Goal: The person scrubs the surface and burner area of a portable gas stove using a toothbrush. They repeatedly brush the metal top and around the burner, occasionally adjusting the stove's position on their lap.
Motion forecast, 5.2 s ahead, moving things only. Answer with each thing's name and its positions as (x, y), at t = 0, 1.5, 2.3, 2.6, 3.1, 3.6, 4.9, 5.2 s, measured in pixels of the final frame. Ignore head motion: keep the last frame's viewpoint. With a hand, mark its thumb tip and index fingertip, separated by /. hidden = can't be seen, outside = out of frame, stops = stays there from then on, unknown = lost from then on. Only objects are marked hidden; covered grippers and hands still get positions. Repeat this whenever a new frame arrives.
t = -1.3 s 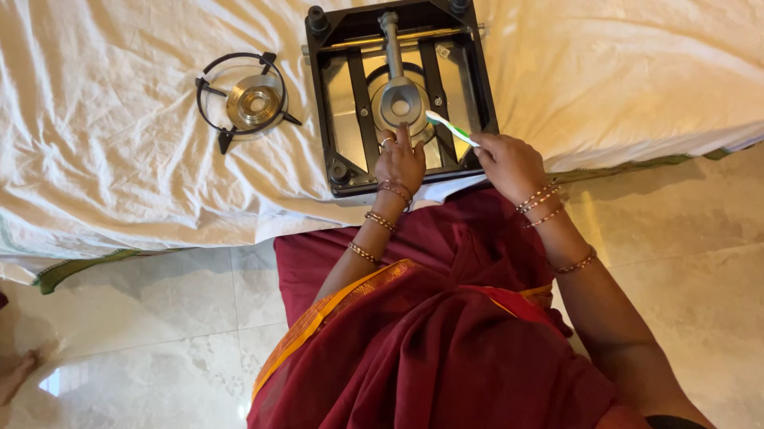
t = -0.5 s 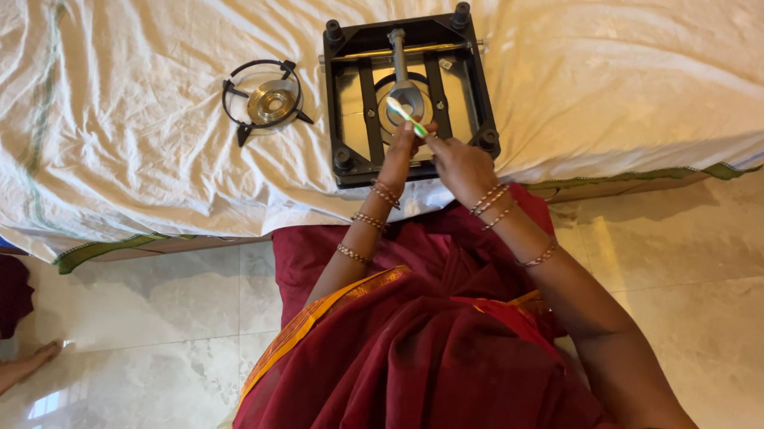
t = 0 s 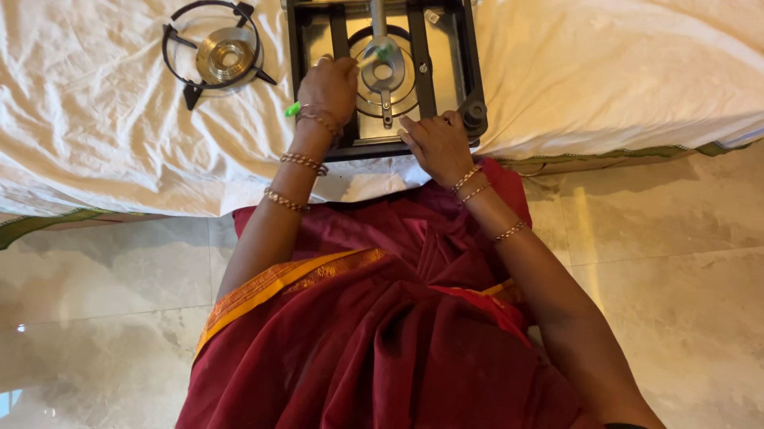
green and white toothbrush: (341, 79) (359, 100) (356, 110) (327, 113) (327, 120) (324, 128) (326, 53) (328, 69)
left hand: (355, 67)/(353, 69) (379, 107)/(377, 100) (378, 126)/(375, 119) (359, 126)/(341, 116) (360, 134)/(346, 123) (360, 137)/(340, 128) (337, 57)/(335, 44) (344, 75)/(340, 70)
right hand: (403, 137)/(403, 118) (405, 139)/(404, 122) (405, 140)/(405, 124) (406, 142)/(406, 126) (407, 140)/(408, 125) (408, 140)/(409, 124) (413, 149)/(413, 131) (413, 150)/(415, 134)

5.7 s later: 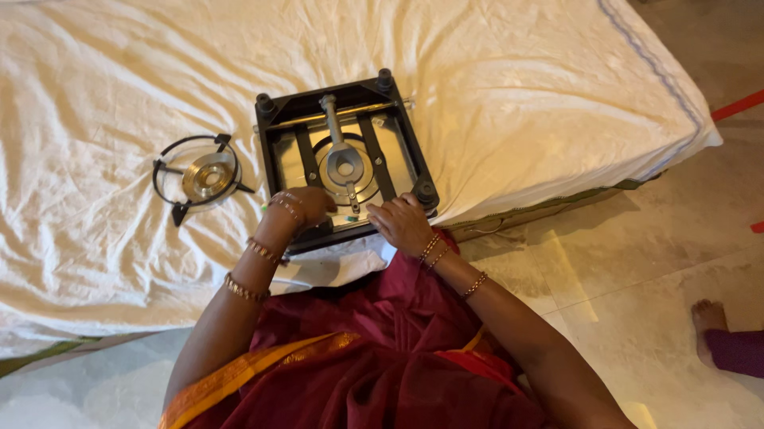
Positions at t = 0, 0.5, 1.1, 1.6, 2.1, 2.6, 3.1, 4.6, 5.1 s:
green and white toothbrush: (310, 212) (296, 212) (312, 257) (288, 261) (303, 259) (357, 240) (297, 246) (368, 224) (302, 236)
left hand: (322, 213)/(336, 210) (301, 208)/(310, 201) (318, 252)/(328, 227) (293, 265)/(296, 240) (306, 268)/(305, 241) (357, 259)/(354, 223) (300, 268)/(292, 236) (362, 248)/(367, 211) (303, 264)/(295, 224)
right hand: (371, 220)/(368, 206) (371, 218)/(367, 204) (367, 217)/(369, 207) (367, 216)/(372, 211) (365, 223)/(363, 199) (366, 227)/(370, 197) (364, 229)/(365, 205) (410, 214)/(406, 160) (398, 218)/(391, 166)

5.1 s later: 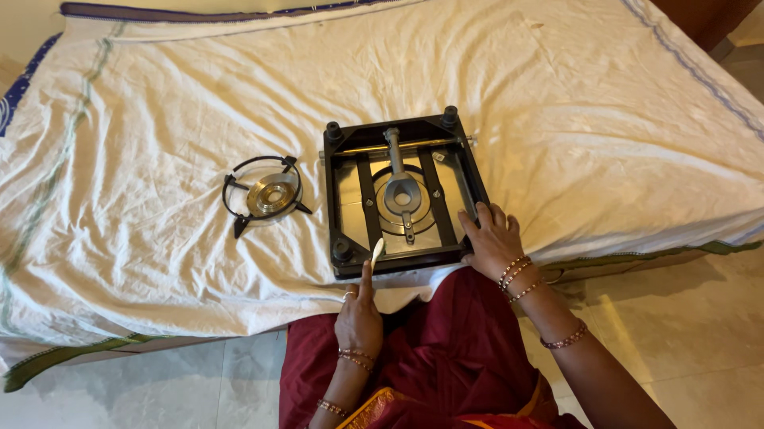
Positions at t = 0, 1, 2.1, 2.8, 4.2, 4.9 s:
green and white toothbrush: (369, 272) (347, 280) (361, 280) (330, 253) (336, 247) (348, 264)
left hand: (366, 299)/(364, 259) (344, 315)/(342, 268) (352, 316)/(357, 269) (332, 278)/(327, 246) (404, 268)/(407, 244) (484, 258)/(492, 236)
right hand: (465, 264)/(462, 211) (462, 261)/(462, 218) (463, 264)/(465, 220) (437, 287)/(437, 240) (417, 266)/(425, 247) (422, 257)/(426, 251)

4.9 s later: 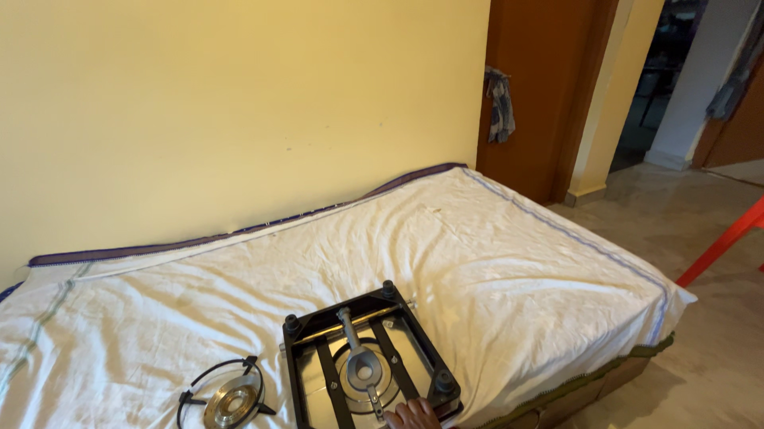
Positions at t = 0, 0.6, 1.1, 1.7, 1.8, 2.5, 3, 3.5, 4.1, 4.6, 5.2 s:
green and white toothbrush: outside outside outside (345, 418) (356, 405) (323, 364) (316, 352) (360, 425) (426, 417) outside outside
left hand: (439, 404)/(441, 379) outside/(395, 420) outside outside/(330, 414) outside/(299, 421) outside/(289, 416) outside/(288, 416) outside/(286, 417) outside/(287, 415) outside/(289, 416) outside/(296, 414)
right hand: (384, 422)/(387, 414) (379, 428)/(386, 408) outside/(384, 405) outside outside/(366, 424) (340, 369)/(327, 356) (329, 357)/(320, 347) (385, 428)/(363, 414) outside/(435, 404) outside/(411, 421) outside/(386, 428)

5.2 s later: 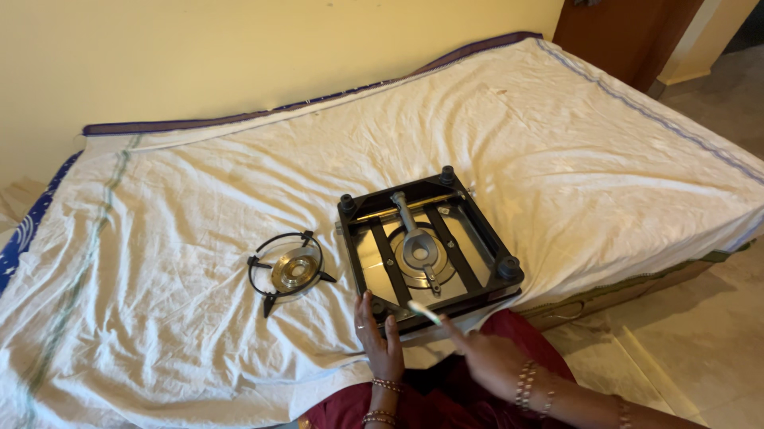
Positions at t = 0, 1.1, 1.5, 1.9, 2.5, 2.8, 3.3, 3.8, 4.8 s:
green and white toothbrush: (438, 321) (547, 282) (521, 258) (489, 210) (462, 191) (442, 184) (472, 199) (463, 188) (429, 190)
left hand: (390, 316)/(366, 293) (478, 305)/(474, 281) (506, 293)/(483, 275) (510, 297)/(485, 276) (511, 303)/(482, 276) (507, 302)/(480, 278) (505, 300)/(480, 276) (504, 304)/(478, 278) (509, 304)/(486, 281)
right hand: (475, 353)/(449, 312) (573, 318)/(553, 283) (547, 284)/(527, 257) (510, 230)/(493, 211) (485, 196)/(462, 187) (451, 190)/(443, 179) (489, 211)/(469, 194) (476, 197)/(464, 184) (435, 202)/(429, 185)

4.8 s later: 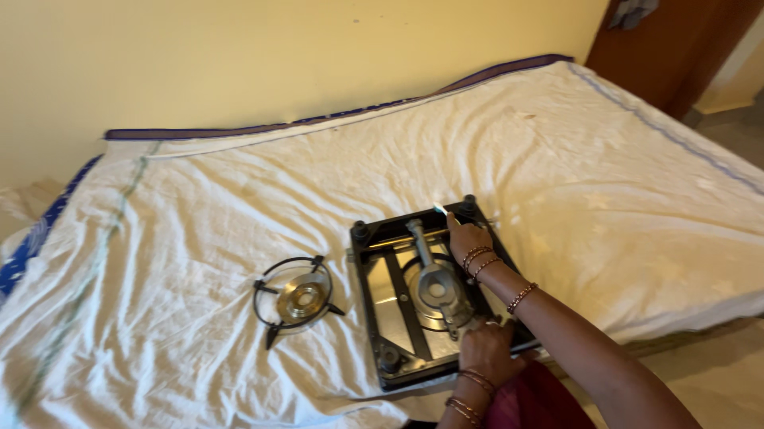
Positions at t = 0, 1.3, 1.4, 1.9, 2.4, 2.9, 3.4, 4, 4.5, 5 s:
green and white toothbrush: (451, 218) (383, 259) (385, 259) (371, 243) (398, 314) (443, 340) (396, 240) (469, 221) (456, 246) (432, 250)
left hand: (534, 355)/(509, 324) (409, 356)/(398, 339) (388, 349)/(369, 326) (382, 340)/(366, 315) (352, 349)/(343, 320) (354, 346)/(346, 318) (362, 337)/(360, 314) stops
right hand: (456, 231)/(451, 212) (410, 276)/(387, 255) (405, 275)/(384, 253) (386, 255)/(369, 237) (426, 325)/(399, 312) (465, 340)/(441, 331) (418, 259)/(401, 236) (465, 238)/(469, 220) (471, 255)/(452, 241) (442, 262)/(427, 251)

